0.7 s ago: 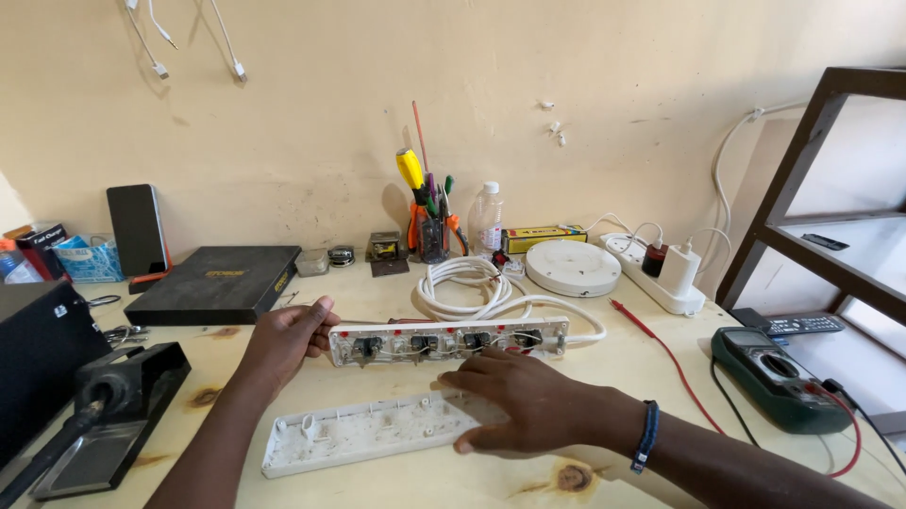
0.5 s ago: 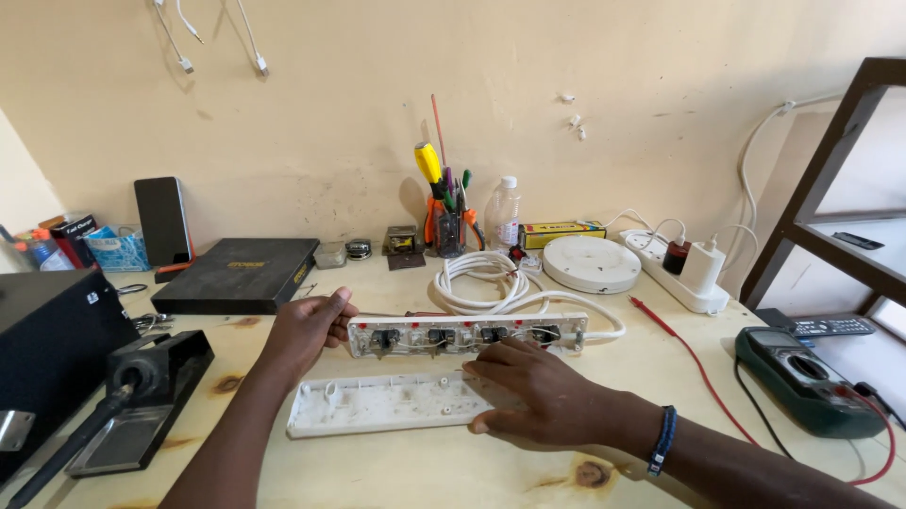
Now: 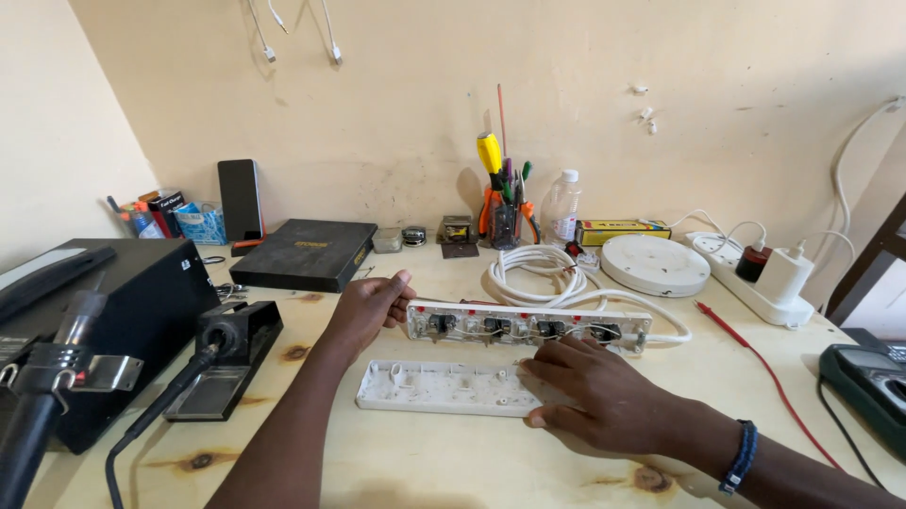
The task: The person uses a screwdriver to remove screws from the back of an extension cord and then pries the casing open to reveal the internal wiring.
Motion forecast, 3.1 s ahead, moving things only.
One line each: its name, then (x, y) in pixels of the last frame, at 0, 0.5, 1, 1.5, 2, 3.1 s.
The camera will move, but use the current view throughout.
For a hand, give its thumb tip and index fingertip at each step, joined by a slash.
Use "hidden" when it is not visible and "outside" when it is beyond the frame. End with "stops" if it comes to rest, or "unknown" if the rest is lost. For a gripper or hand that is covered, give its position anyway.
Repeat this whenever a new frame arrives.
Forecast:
white plastic power strip back cover: (478, 389) (479, 390) (476, 372) (480, 399) (499, 326) (337, 241)
left hand: (408, 274)/(415, 299) (407, 274)/(414, 299) (407, 273)/(415, 299) (410, 274)/(416, 299) (447, 265)/(447, 261) (340, 274)/(295, 256)
right hand: (530, 416)/(521, 377) (531, 417)/(521, 372) (544, 396)/(527, 378) (566, 423)/(538, 368) (591, 356)/(579, 310) (634, 316)/(634, 330)

